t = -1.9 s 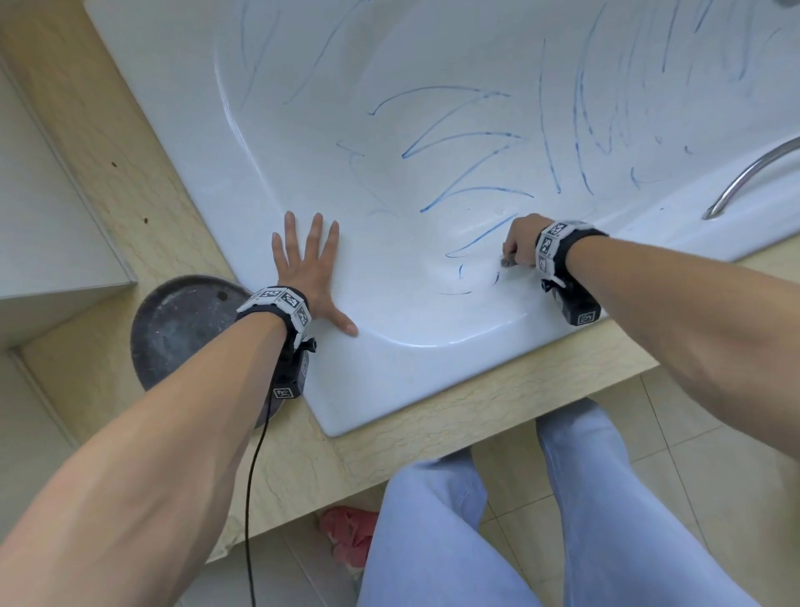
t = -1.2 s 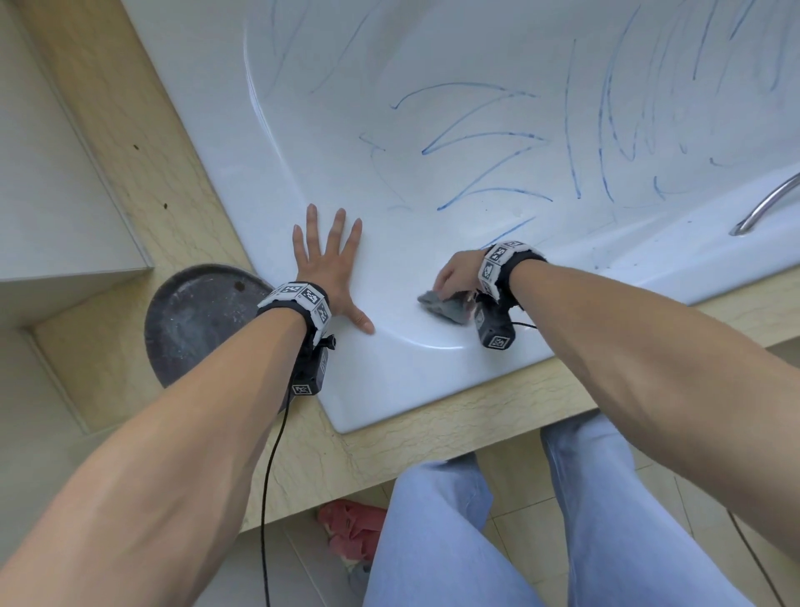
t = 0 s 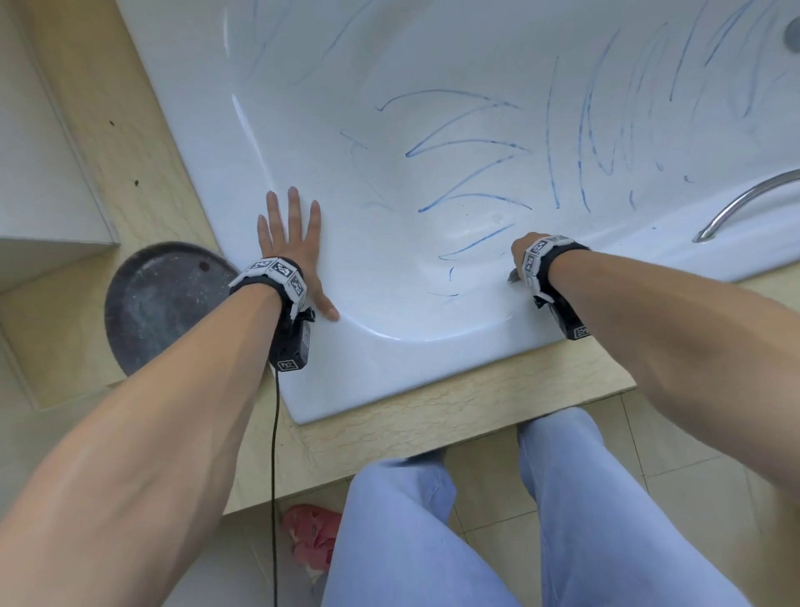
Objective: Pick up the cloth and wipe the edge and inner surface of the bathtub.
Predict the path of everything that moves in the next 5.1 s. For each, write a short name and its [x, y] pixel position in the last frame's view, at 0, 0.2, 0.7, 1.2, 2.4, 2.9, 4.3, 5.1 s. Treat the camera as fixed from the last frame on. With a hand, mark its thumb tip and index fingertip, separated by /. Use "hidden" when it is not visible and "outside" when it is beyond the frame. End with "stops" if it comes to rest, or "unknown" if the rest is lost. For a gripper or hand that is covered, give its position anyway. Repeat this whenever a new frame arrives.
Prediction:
gray cleaning cloth: [514, 275] [489, 279] [421, 287] [430, 304] [434, 294] [392, 285] outside [256, 47]
left hand: [346, 323]/[315, 201] [342, 322]/[315, 203] [339, 321]/[322, 203] [342, 321]/[324, 200] [369, 361]/[367, 253] [368, 276]/[343, 208] [288, 182]/[222, 120] [288, 182]/[220, 117]
right hand: [541, 289]/[539, 280] [527, 281]/[516, 275] [429, 295]/[420, 289] [411, 314]/[421, 308] [437, 305]/[441, 299] [397, 287]/[381, 280] outside [271, 55]/[252, 40]

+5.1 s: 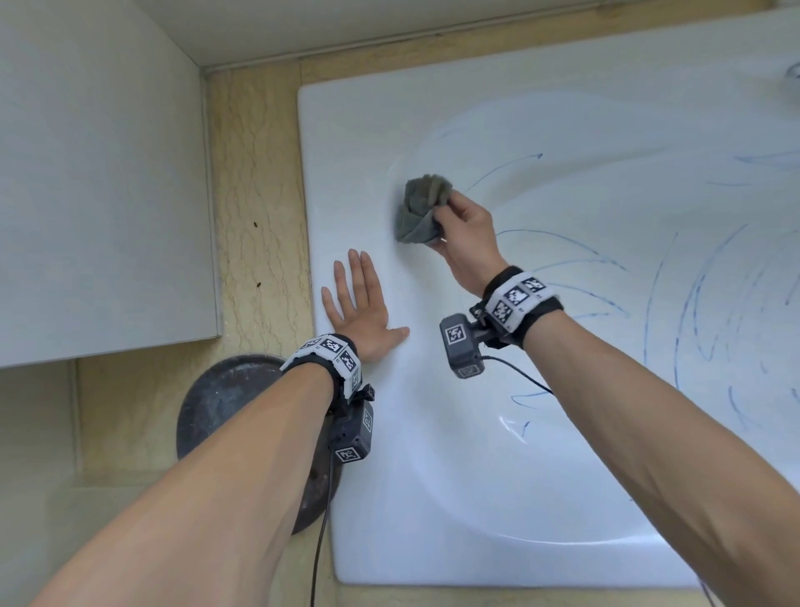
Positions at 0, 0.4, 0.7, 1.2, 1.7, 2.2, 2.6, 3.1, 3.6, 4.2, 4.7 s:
gray cleaning cloth: [421, 208] [422, 221] [401, 236] [389, 167] [433, 126] [465, 171] [489, 185] [572, 156] [463, 201] [411, 272] [449, 225]
right hand: [433, 219]/[420, 201] [440, 228]/[422, 208] [411, 253]/[409, 218] [398, 188]/[396, 160] [432, 149]/[445, 120] [462, 182]/[474, 178] [498, 198]/[479, 183] [569, 168]/[576, 154] [465, 207]/[467, 197] [417, 278]/[409, 262] [459, 241]/[449, 231]

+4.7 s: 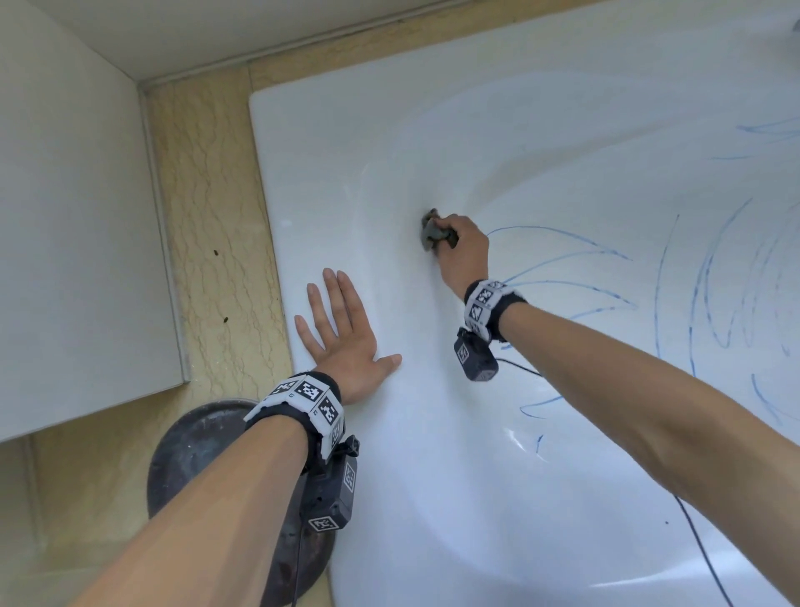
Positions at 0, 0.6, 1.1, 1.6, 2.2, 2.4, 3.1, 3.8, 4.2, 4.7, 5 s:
gray cleaning cloth: [432, 232] [515, 158] [433, 225] [449, 209] [454, 207] [455, 248] [471, 433] [477, 291] [455, 261] [463, 334] [470, 333]
left hand: [402, 357]/[341, 278] [400, 356]/[341, 279] [401, 355]/[341, 280] [401, 357]/[341, 278] [400, 356]/[341, 280] [402, 357]/[341, 279] [401, 354]/[344, 279] [401, 356]/[399, 294] stops
right hand: [445, 248]/[434, 238] [537, 172]/[540, 153] [450, 234]/[438, 224] [464, 216]/[458, 209] [469, 214]/[458, 207] [462, 251]/[453, 244] [482, 420]/[466, 406] [475, 307]/[465, 291] [453, 270]/[447, 259] [469, 321]/[460, 313] [468, 326]/[477, 323]

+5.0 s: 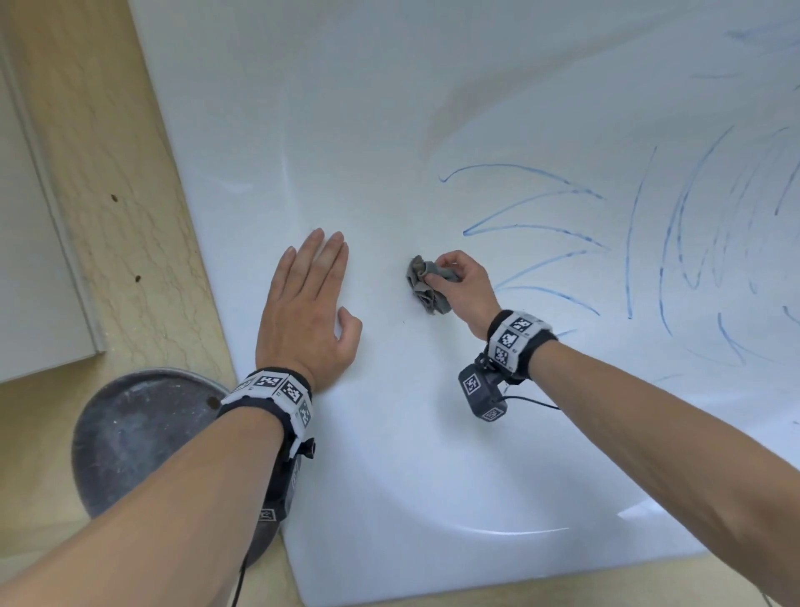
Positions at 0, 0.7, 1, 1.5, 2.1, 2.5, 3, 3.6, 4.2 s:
gray cleaning cloth: [429, 283] [471, 268] [456, 291] [431, 297] [450, 290] [396, 299] [445, 248] [413, 220] [416, 291]
right hand: [427, 276]/[436, 271] [474, 271]/[479, 266] [450, 293]/[455, 286] [426, 298]/[430, 300] [447, 292]/[448, 292] [394, 310]/[395, 299] [440, 248]/[443, 249] [408, 225]/[410, 216] [415, 310]/[414, 289]

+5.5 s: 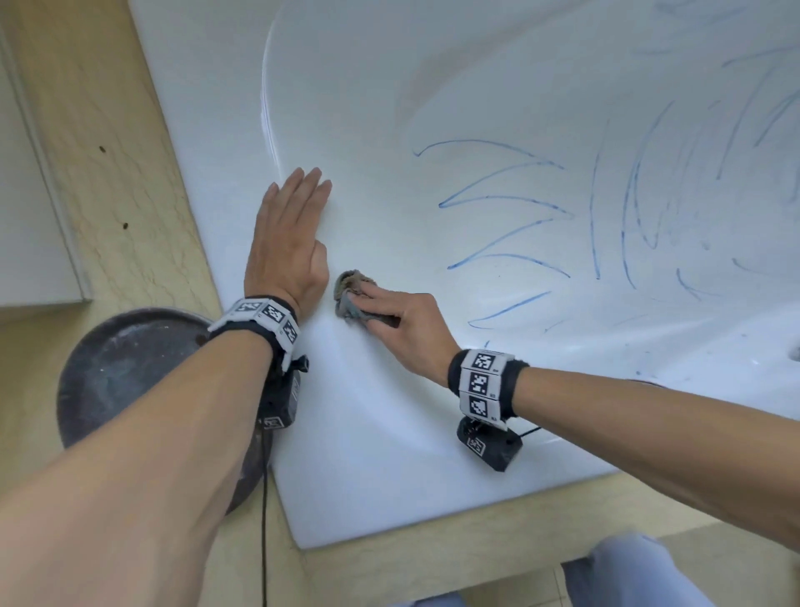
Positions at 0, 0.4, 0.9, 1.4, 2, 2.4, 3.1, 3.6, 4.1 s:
gray cleaning cloth: [352, 295] [426, 403] [589, 378] [784, 326] [689, 372] [581, 423] [703, 385] [655, 339] [599, 375]
left hand: [309, 246]/[324, 184] [344, 301]/[335, 235] [498, 417]/[486, 369] [651, 444]/[582, 362] [563, 467]/[473, 399] [554, 458]/[479, 396] [551, 458]/[481, 398] [546, 455]/[480, 396] [545, 454]/[478, 396]
right hand: [363, 319]/[353, 299] [446, 418]/[421, 416] [610, 393]/[592, 396] outside/[791, 340] [703, 395]/[673, 396] [602, 441]/[579, 447] [717, 410]/[696, 409] [672, 339]/[652, 338] [614, 377]/[585, 373]

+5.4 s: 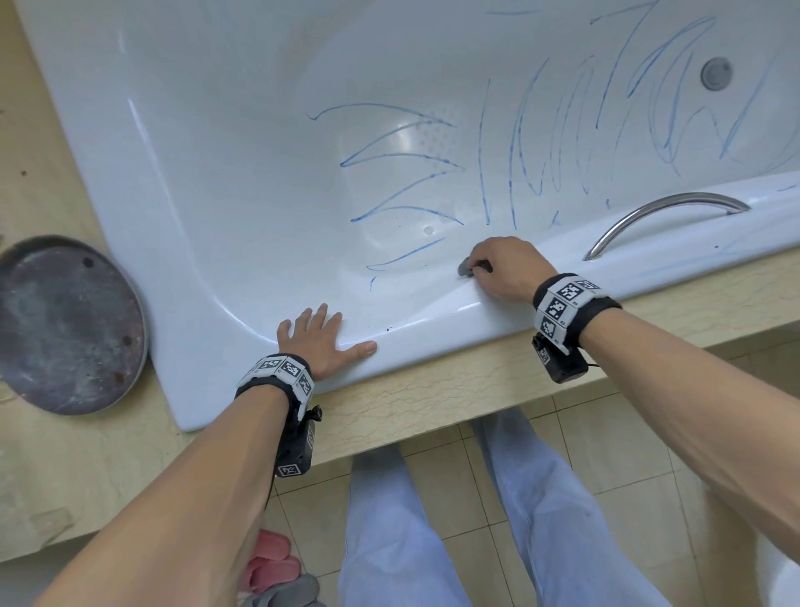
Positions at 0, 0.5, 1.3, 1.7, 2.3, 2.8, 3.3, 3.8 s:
gray cleaning cloth: [469, 267] [368, 314] [483, 253] [519, 235] [476, 253] [433, 277] [363, 285] [352, 277]
left hand: [373, 345]/[340, 313] [372, 368]/[341, 310] [371, 368]/[340, 310] [372, 369]/[340, 310] [370, 366]/[343, 320] [316, 316]/[301, 293] [294, 310]/[292, 295] [289, 312]/[290, 294]
right hand: [478, 269]/[463, 276] [375, 333]/[361, 320] [486, 253]/[485, 254] [517, 233]/[529, 237] [483, 256]/[500, 262] [436, 280]/[443, 280] [389, 294]/[362, 292] [369, 283]/[357, 273]

